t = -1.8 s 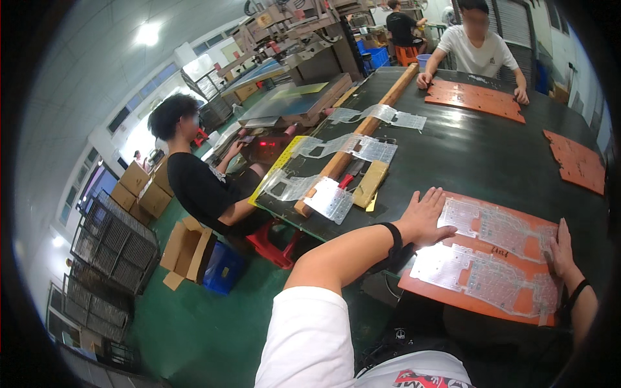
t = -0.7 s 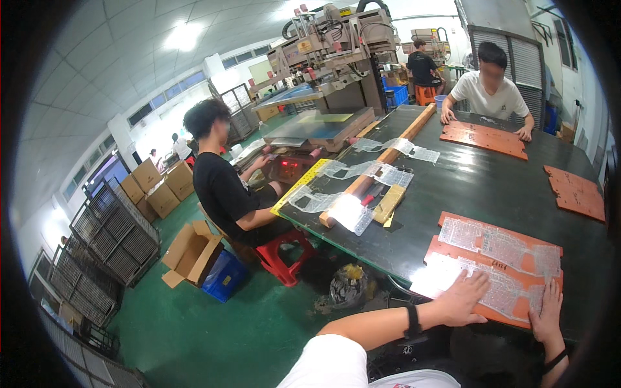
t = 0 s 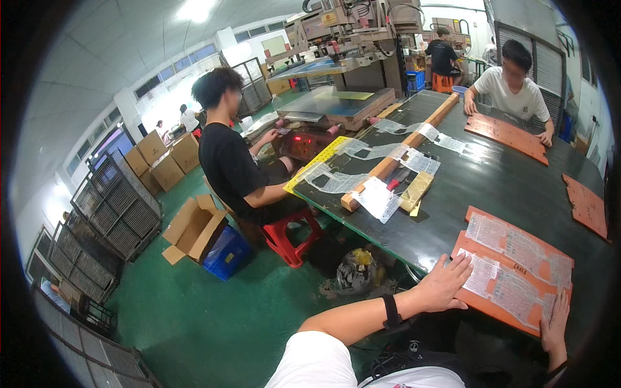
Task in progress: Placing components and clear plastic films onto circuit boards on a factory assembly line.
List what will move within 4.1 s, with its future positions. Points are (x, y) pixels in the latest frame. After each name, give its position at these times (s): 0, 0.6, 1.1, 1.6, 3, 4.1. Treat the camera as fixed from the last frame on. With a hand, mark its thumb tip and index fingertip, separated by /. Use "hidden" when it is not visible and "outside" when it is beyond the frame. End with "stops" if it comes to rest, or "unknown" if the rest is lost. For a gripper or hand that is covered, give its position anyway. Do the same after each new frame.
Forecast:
left hand: (464, 305)/(468, 264) (469, 298)/(472, 258) (450, 289)/(452, 246) (457, 263)/(455, 240) (459, 270)/(459, 244) outside
right hand: (543, 321)/(560, 292) (545, 311)/(562, 289) (545, 316)/(562, 288) (531, 262)/(535, 246) (538, 201)/(540, 209) (472, 220)/(478, 226)

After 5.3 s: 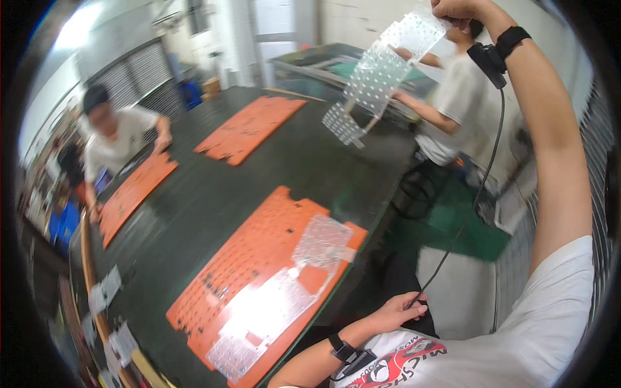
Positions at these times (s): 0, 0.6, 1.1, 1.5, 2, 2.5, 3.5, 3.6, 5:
clear dotted plastic film: (380, 78) (493, 230) (486, 270) (467, 304) (471, 301) hidden hidden hidden hidden
clear dotted plastic film: (277, 301) (277, 301) (277, 301) (277, 301) (277, 301) (277, 301) (281, 289) (280, 290) (527, 225)
left hand: (425, 309)/(428, 302) (437, 339)/(435, 340) (442, 323)/(434, 326) (437, 319)/(428, 321) (437, 314)/(428, 320) (434, 323)/(420, 331) (411, 345)/(402, 343) (411, 344)/(403, 342) (443, 358)/(428, 362)
right hand: (444, 15)/(445, 21) (527, 206)/(526, 207) (501, 288)/(499, 289) (462, 338)/(460, 337) (463, 348)/(460, 351) (444, 268)/(443, 271) (232, 369)/(240, 355) (231, 367)/(240, 355) (584, 227)/(582, 234)

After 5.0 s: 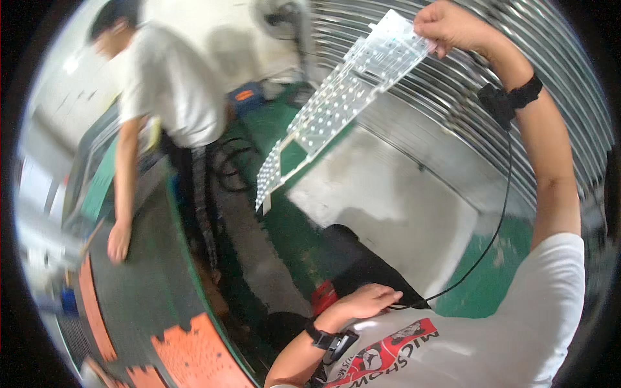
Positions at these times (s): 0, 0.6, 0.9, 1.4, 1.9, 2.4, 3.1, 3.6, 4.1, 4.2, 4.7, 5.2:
clear dotted plastic film: (338, 102) (416, 182) (448, 190) (441, 228) (445, 218) (447, 221) (431, 190) (423, 191) (418, 188) (418, 188) (417, 184) (417, 182)
left hand: (399, 295)/(393, 301) (392, 282)/(388, 289) (398, 281)/(391, 287) (391, 288)/(385, 295) (397, 280)/(390, 288) (392, 266)/(385, 266) (370, 231)/(368, 224) (380, 230)/(376, 223) stops
right hand: (421, 31)/(424, 40) (419, 185)/(418, 185) (474, 213)/(472, 215) (450, 271)/(448, 269) (481, 262)/(481, 267) (431, 302)/(428, 306) (445, 243)/(445, 242) (446, 245)/(454, 245) (447, 248)/(450, 250) (448, 247)/(451, 250) (436, 283)/(438, 296) (420, 224)/(432, 224)

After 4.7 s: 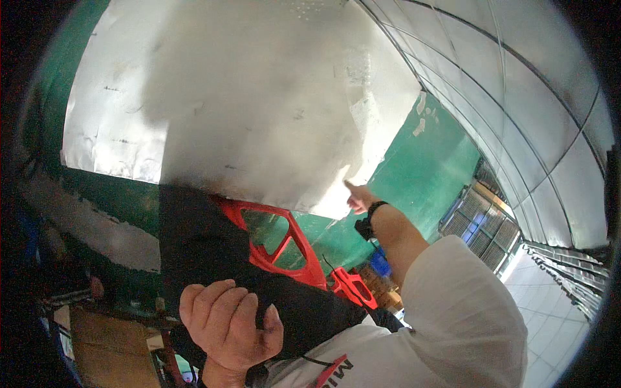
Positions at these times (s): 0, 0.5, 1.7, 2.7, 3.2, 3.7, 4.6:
clear dotted plastic film: (357, 82) (360, 79) (356, 69) (355, 72) (355, 73) (364, 61) (358, 60)
left hand: (268, 309)/(253, 301) (262, 306)/(250, 299) (259, 306)/(248, 302) (254, 301)/(244, 297) (256, 297)/(246, 293) (257, 303)/(249, 297) (261, 299)/(245, 298)
right hand: (344, 182)/(348, 201) (322, 95)/(343, 93) (293, 77)/(324, 63) (341, 139)/(348, 135) (341, 135)/(348, 131) (373, 108)/(380, 107) (293, 126)/(305, 112)

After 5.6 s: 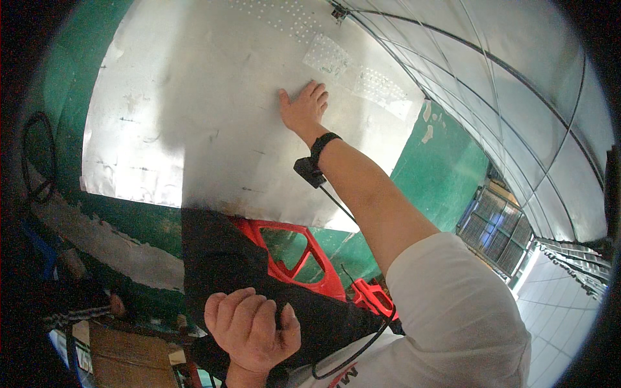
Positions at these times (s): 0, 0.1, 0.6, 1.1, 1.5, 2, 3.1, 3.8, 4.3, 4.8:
clear dotted plastic film: (359, 78) (359, 78) (359, 78) (364, 76) (364, 69) (364, 69) (367, 72) (371, 71) (412, 78) hidden
left hand: (285, 307)/(271, 308) (283, 307)/(270, 307) (283, 309)/(269, 309) (282, 308)/(270, 307) (280, 307)/(269, 307) (284, 306)/(272, 305) (284, 304)/(271, 304) (284, 304)/(271, 305) (266, 285)/(261, 290) (201, 384)/(192, 376)
right hand: (282, 92)/(319, 83) (280, 92)/(317, 83) (282, 88)/(322, 82) (284, 71)/(322, 66) (291, 85)/(328, 77) (357, 114)/(365, 111) (343, 106)/(350, 97) (346, 99)/(358, 94) (319, 168)/(325, 161) (224, 163)/(228, 160)

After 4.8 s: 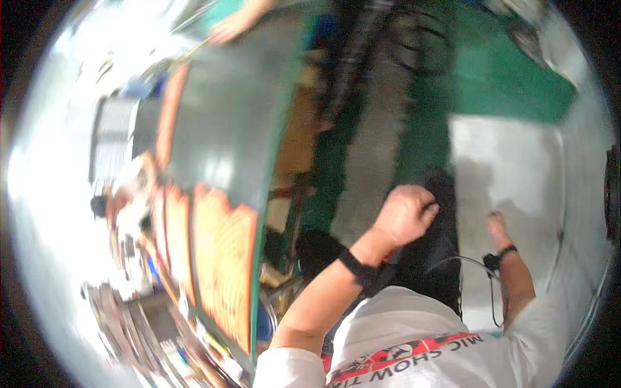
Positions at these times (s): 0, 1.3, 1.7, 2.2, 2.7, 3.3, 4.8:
orange perforated jig board: (177, 242) (178, 257) (183, 246) (189, 253) (222, 289) (237, 269) (233, 294)
clear plastic film with cutouts: hidden (235, 368) (235, 368) (235, 368) (235, 368) (234, 371) (165, 362)
left hand: (435, 209)/(429, 202) (205, 281)/(198, 280) (212, 283)/(202, 287) (214, 292)/(206, 293) (262, 329)/(246, 329) (244, 356)/(243, 356) outside
right hand: (479, 215)/(479, 216) (263, 220)/(248, 182) (210, 204)/(196, 167) (219, 212)/(204, 186) (273, 217)/(244, 191) (254, 202)/(242, 180) (217, 221)/(224, 228)

